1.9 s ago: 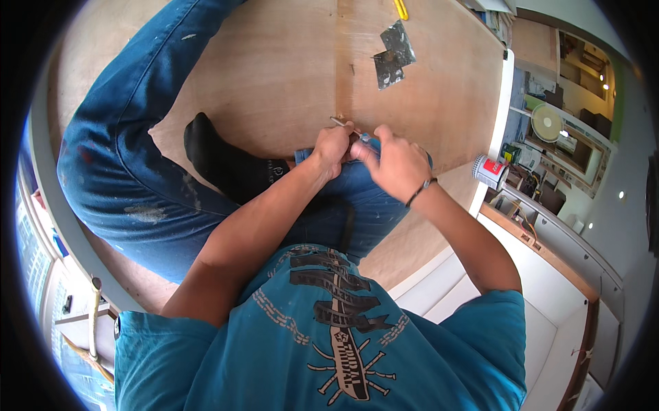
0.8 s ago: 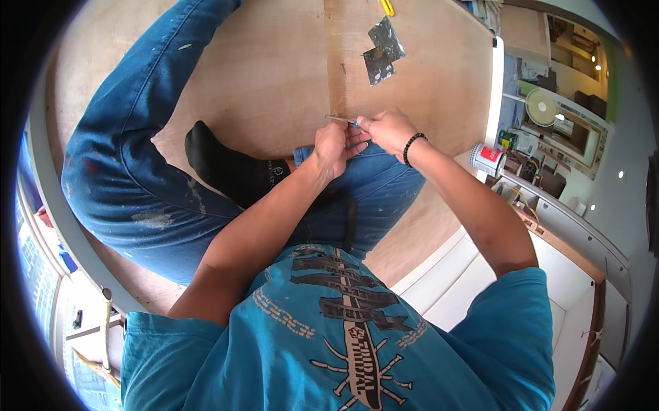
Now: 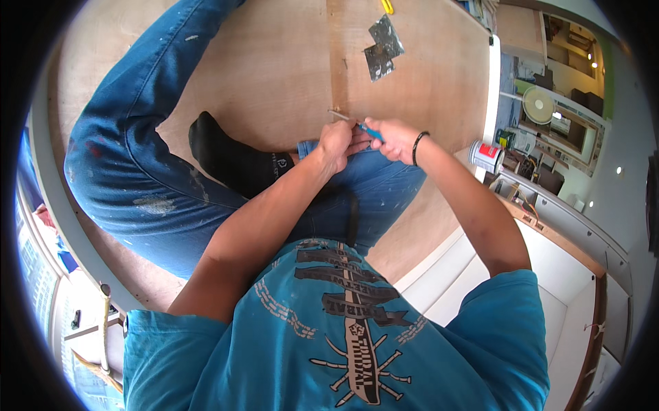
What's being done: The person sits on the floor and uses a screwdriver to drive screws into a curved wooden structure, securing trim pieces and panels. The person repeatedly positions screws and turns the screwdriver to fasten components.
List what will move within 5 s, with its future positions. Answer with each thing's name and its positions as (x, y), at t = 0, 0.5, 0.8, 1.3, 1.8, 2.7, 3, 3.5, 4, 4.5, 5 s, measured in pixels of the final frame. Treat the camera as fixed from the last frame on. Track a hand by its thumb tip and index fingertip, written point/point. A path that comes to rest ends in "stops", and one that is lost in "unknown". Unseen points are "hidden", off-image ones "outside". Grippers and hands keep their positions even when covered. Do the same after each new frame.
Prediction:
blue-handled screwdriver: (358, 124) (354, 118) (355, 124) (359, 130) (416, 126) (425, 126) (420, 125) (381, 154) (382, 160) (373, 149) (366, 138)
small dark screw: (345, 64) (345, 64) (345, 64) (345, 64) (345, 64) (345, 64) (333, 55) (381, 94) (367, 109) (339, 117) (333, 114)
left hand: (353, 117)/(364, 121) (347, 115)/(356, 118) (347, 116)/(356, 118) (323, 116)/(323, 122) (318, 110)/(301, 104) (324, 71)/(322, 64) (332, 60)/(333, 55) (368, 82)/(371, 88) (359, 99)/(365, 107) (334, 114)/(345, 118) (329, 113)/(338, 114)
right hand: (364, 118)/(364, 133) (357, 118)/(359, 131) (363, 123)/(373, 127) (367, 129)/(368, 148) (421, 135)/(407, 135) (429, 138)/(415, 131) (423, 138)/(413, 132) (386, 171)/(380, 162) (385, 178)/(389, 165) (380, 159)/(384, 150) (377, 148)/(382, 142)

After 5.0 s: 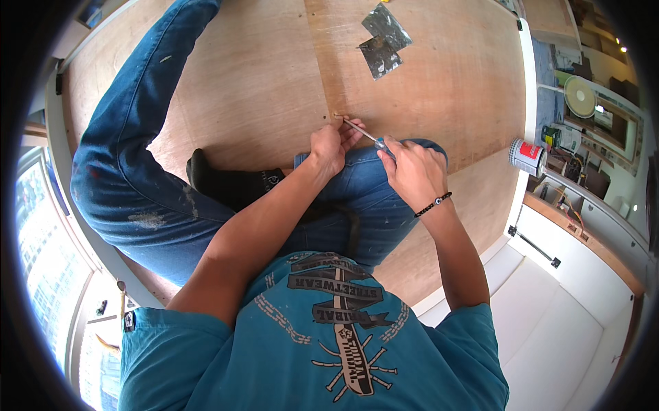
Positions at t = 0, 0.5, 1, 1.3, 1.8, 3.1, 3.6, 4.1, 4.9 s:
blue-handled screwdriver: (376, 141) (375, 134) (376, 125) (380, 128) (377, 136) (377, 136) (384, 135) (381, 130) (374, 127)
left hand: (338, 117)/(348, 117) (357, 115)/(368, 121) (361, 117)/(371, 122) (364, 118)/(374, 125) (364, 120)/(369, 127) (361, 119)/(371, 123) (362, 122)/(372, 126) (360, 117)/(370, 120) (364, 117)/(372, 120)
right hand: (383, 152)/(391, 145) (384, 143)/(398, 128) (389, 127)/(407, 139) (393, 128)/(402, 125) (388, 145)/(400, 143) (387, 144)/(396, 148) (393, 141)/(401, 150) (388, 124)/(393, 143) (387, 122)/(391, 147)

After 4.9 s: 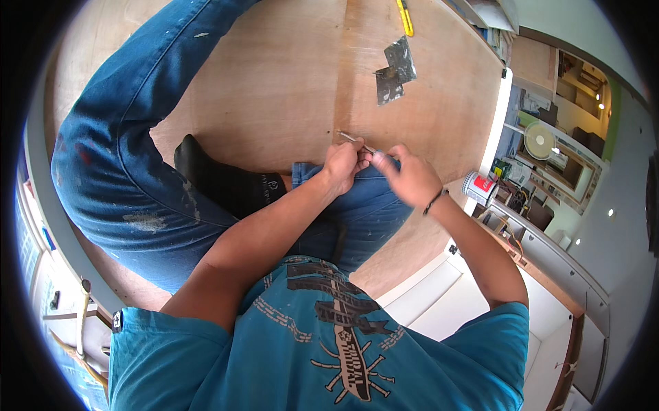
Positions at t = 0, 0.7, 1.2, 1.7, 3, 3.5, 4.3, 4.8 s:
blue-handled screwdriver: (371, 151) (371, 150) (371, 154) (375, 152) (371, 149) (369, 149) (408, 158) (416, 135)
small dark screw: (340, 132) (340, 130) (341, 132) (340, 132) (343, 131) (342, 132) (365, 141) (379, 147)
left hand: (362, 138)/(369, 143) (359, 138)/(368, 143) (361, 138)/(369, 143) (362, 138)/(370, 145) (359, 139)/(369, 145) (359, 138)/(368, 144) (365, 95)/(362, 86) (362, 63)/(361, 59)
right hand: (386, 151)/(382, 172) (386, 151)/(376, 166) (382, 160)/(385, 169) (394, 151)/(389, 166) (379, 156)/(382, 160) (378, 154)/(385, 162) (415, 171)/(408, 159) (417, 155)/(414, 135)

